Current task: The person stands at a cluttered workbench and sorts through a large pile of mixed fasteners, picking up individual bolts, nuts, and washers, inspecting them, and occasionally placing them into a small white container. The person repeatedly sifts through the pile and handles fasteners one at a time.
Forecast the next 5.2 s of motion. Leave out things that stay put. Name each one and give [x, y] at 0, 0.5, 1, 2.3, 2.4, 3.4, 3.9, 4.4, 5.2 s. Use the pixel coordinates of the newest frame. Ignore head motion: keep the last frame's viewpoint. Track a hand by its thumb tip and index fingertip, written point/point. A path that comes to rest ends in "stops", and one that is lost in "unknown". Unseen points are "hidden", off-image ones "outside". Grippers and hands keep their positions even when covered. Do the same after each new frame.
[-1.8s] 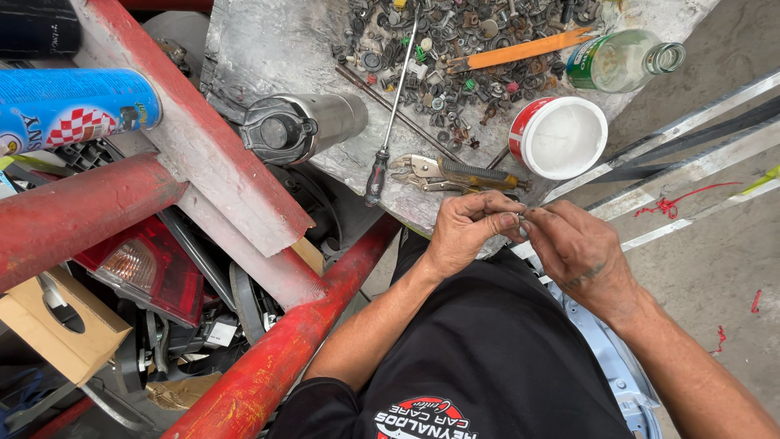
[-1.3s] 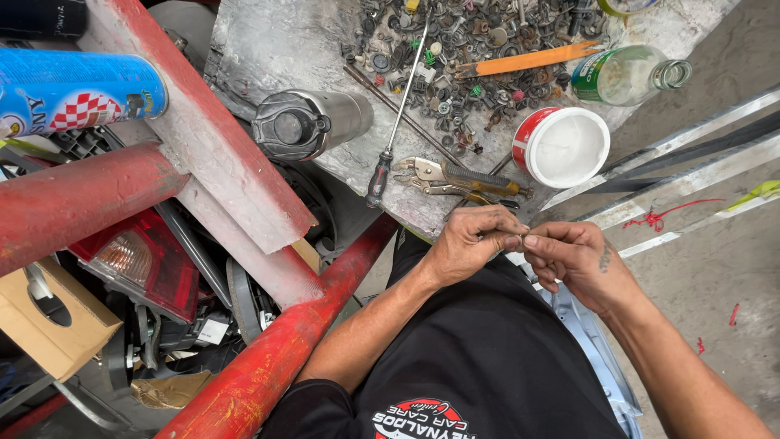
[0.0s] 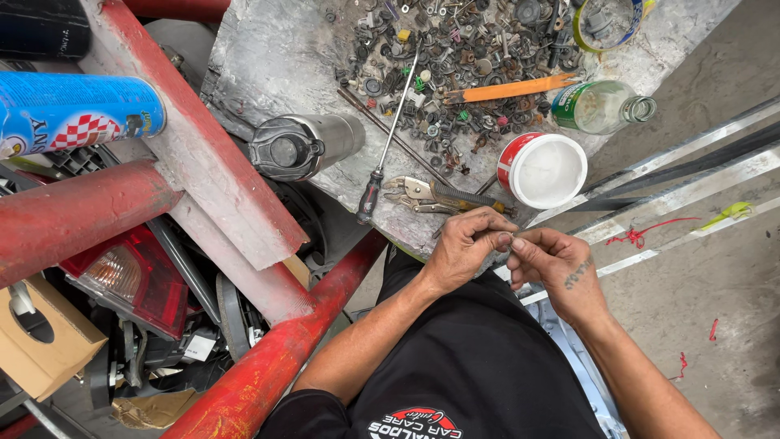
small silver bolt: [512, 237] [521, 230] [533, 226] [554, 216] [556, 218] [589, 213] [607, 215] [606, 201] hidden
small dark metal nut: [508, 235] [515, 229] [529, 224] [550, 214] [552, 215] [586, 212] hidden hidden hidden
left hand: [510, 236]/[515, 230] [511, 231]/[515, 223] [526, 226]/[531, 219] [547, 220]/[555, 210] [550, 222]/[557, 212] [583, 217]/[594, 200] [597, 217]/[607, 211] [599, 208]/[608, 192] [593, 208]/[601, 198]
right hand: [517, 242]/[509, 242] [526, 235]/[520, 228] [538, 234]/[529, 234] [554, 225]/[559, 221] [556, 228]/[560, 224] [598, 221]/[582, 220] [610, 217]/[588, 219] [605, 211]/[604, 208] [597, 211]/[586, 209]

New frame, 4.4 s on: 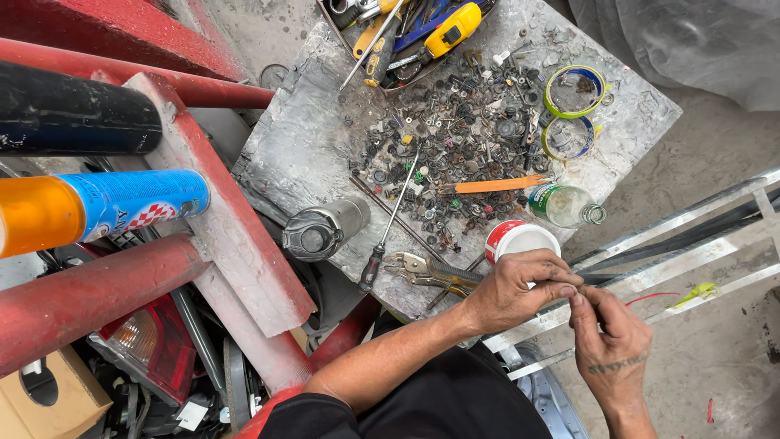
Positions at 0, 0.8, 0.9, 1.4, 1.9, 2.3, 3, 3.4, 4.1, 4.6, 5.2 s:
small silver bolt: [578, 289] hidden hidden hidden [581, 285] [568, 277] hidden hidden [537, 292] [522, 295] [507, 299]
left hand: [572, 295]/[579, 282] [567, 295]/[573, 287] [565, 300]/[574, 296] [571, 293]/[578, 285] [570, 290]/[578, 283] [557, 281]/[567, 277] [561, 288]/[566, 284] [561, 287]/[563, 281] [469, 225]/[481, 218] [447, 250]/[449, 239] [437, 233]/[441, 225]
right hand: [578, 298]/[578, 294] [572, 297]/[563, 294] [579, 299]/[562, 298] [583, 294]/[575, 294] [587, 289]/[574, 291] [577, 285]/[562, 285] [573, 289]/[559, 286] [567, 291]/[565, 295] [540, 296]/[537, 294] [526, 300]/[526, 295] [512, 305]/[512, 300]

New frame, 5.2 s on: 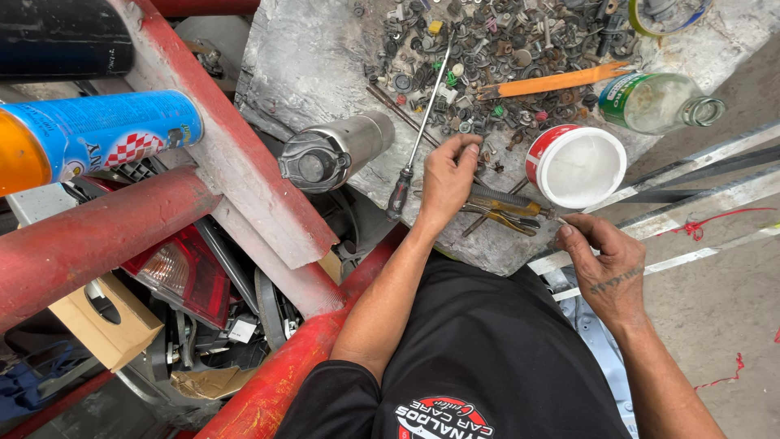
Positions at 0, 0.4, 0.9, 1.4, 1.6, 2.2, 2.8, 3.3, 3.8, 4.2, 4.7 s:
small silver bolt: [559, 221] [557, 218] [542, 220] [547, 187] [544, 169] hidden hidden hidden hidden hidden hidden
orange plastic pry tool: [551, 82] [551, 82] [551, 82] [554, 80] [557, 88] [551, 99] stops
left hand: [475, 145]/[481, 135] [454, 141]/[465, 116] [471, 138]/[471, 127] [494, 106]/[490, 76] [502, 103]/[498, 86] [510, 47]/[514, 40] [507, 44]/[511, 33] [512, 43]/[521, 15] [524, 33]/[539, 2] [535, 16]/[548, 9] [546, 15]/[549, 9]
right hand: [565, 228]/[565, 221] [563, 227]/[560, 218] [547, 226]/[549, 215] [554, 196]/[556, 182] [554, 179]/[555, 166] [546, 83]/[546, 72] [547, 74]/[535, 29] [552, 72]/[556, 23] [551, 70]/[550, 11] [555, 63]/outside [562, 115]/[561, 106]

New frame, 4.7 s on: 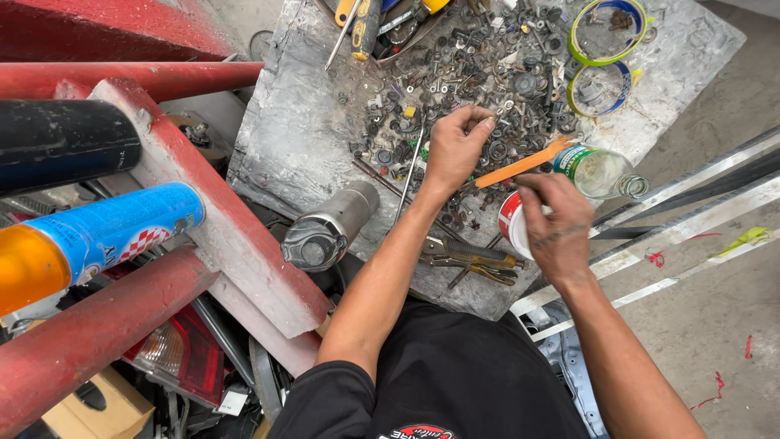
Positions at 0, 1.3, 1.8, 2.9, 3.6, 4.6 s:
small silver bolt: hidden [537, 212] [559, 230] [585, 257] hidden [575, 239]
small silver nut: [494, 117] [528, 209] [552, 228] [581, 257] hidden [570, 236]
left hand: [500, 107]/[502, 101] [519, 207]/[531, 202] [547, 226]/[557, 223] [576, 261]/[581, 252] [570, 248]/[577, 239] [567, 237]/[574, 230]
right hand: [523, 185]/[522, 178] [545, 226]/[548, 210] [571, 240]/[572, 230] [592, 260]/[588, 263] [583, 250]/[578, 250] [580, 249]/[578, 240]

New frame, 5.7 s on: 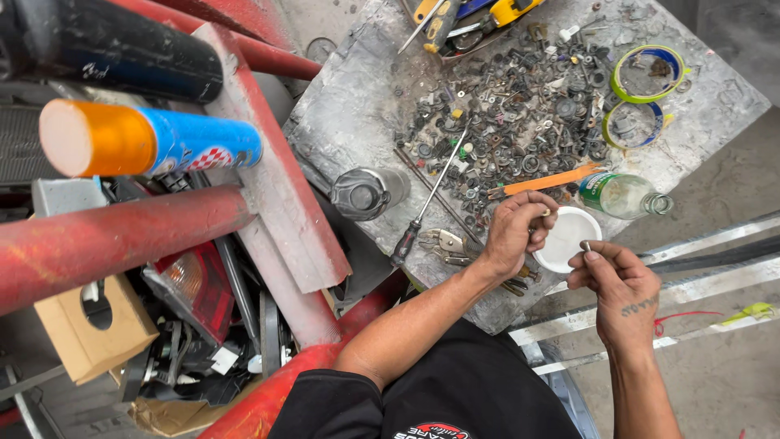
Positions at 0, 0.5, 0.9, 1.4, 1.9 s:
small silver bolt: [585, 246] [563, 231] hidden hidden hidden
left hand: [541, 208]/[553, 208] [470, 237]/[478, 234] [435, 240]/[446, 242] [437, 243]/[447, 243] [443, 242]/[453, 243]
right hand: [592, 254]/[585, 244] [570, 237]/[562, 227] [549, 193]/[541, 186] [493, 324]/[484, 311] [516, 288]/[526, 264]

